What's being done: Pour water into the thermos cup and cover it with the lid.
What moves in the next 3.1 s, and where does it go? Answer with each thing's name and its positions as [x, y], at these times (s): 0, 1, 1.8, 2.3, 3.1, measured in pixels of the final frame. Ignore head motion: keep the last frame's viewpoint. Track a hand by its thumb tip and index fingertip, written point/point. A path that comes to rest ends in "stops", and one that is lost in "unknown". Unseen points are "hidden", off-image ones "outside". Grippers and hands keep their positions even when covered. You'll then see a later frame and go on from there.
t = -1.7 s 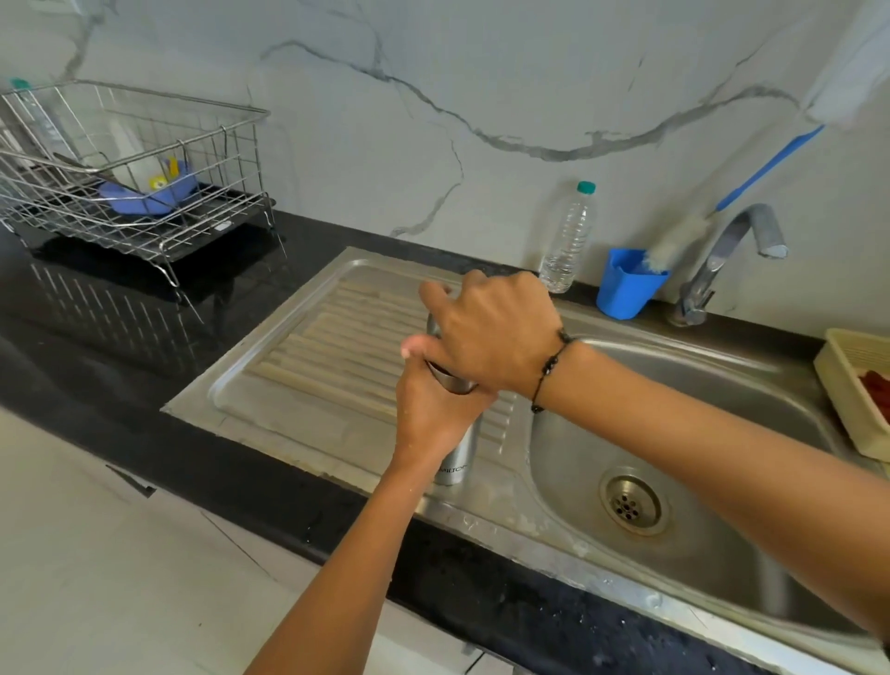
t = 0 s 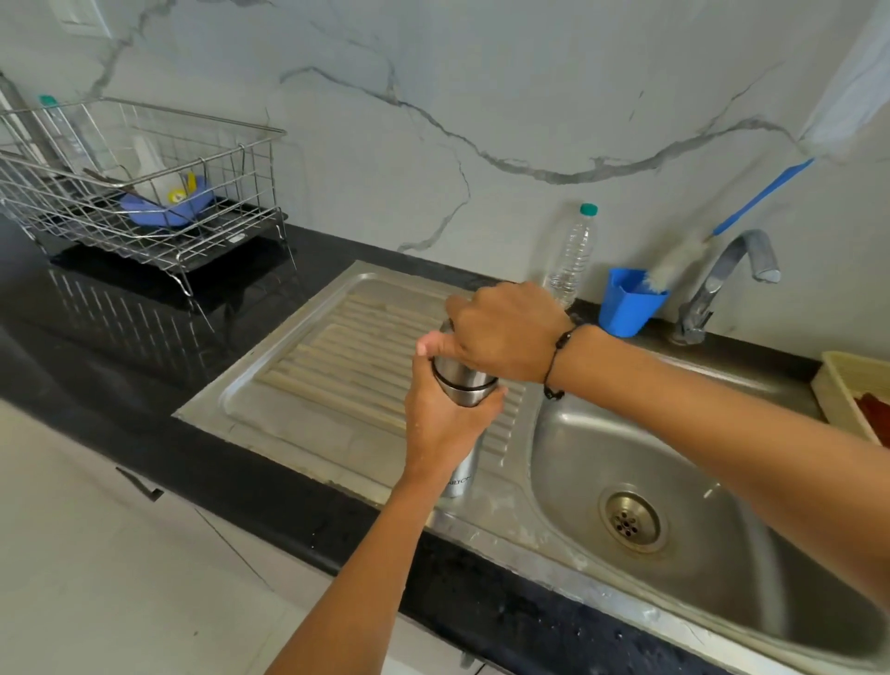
steel thermos body: [462, 444] [464, 443] [459, 437] [501, 322] [511, 287]
steel thermos lid: [466, 367] [464, 364] [465, 353] [523, 252] [525, 227]
left hand: [504, 391]/[457, 350] [504, 391]/[457, 364] [482, 421]/[457, 365] [507, 314]/[506, 274] [506, 275]/[509, 249]
right hand: [439, 332]/[484, 333] [433, 350]/[454, 334] [469, 454]/[458, 385] [504, 338]/[511, 297] [514, 296]/[523, 263]

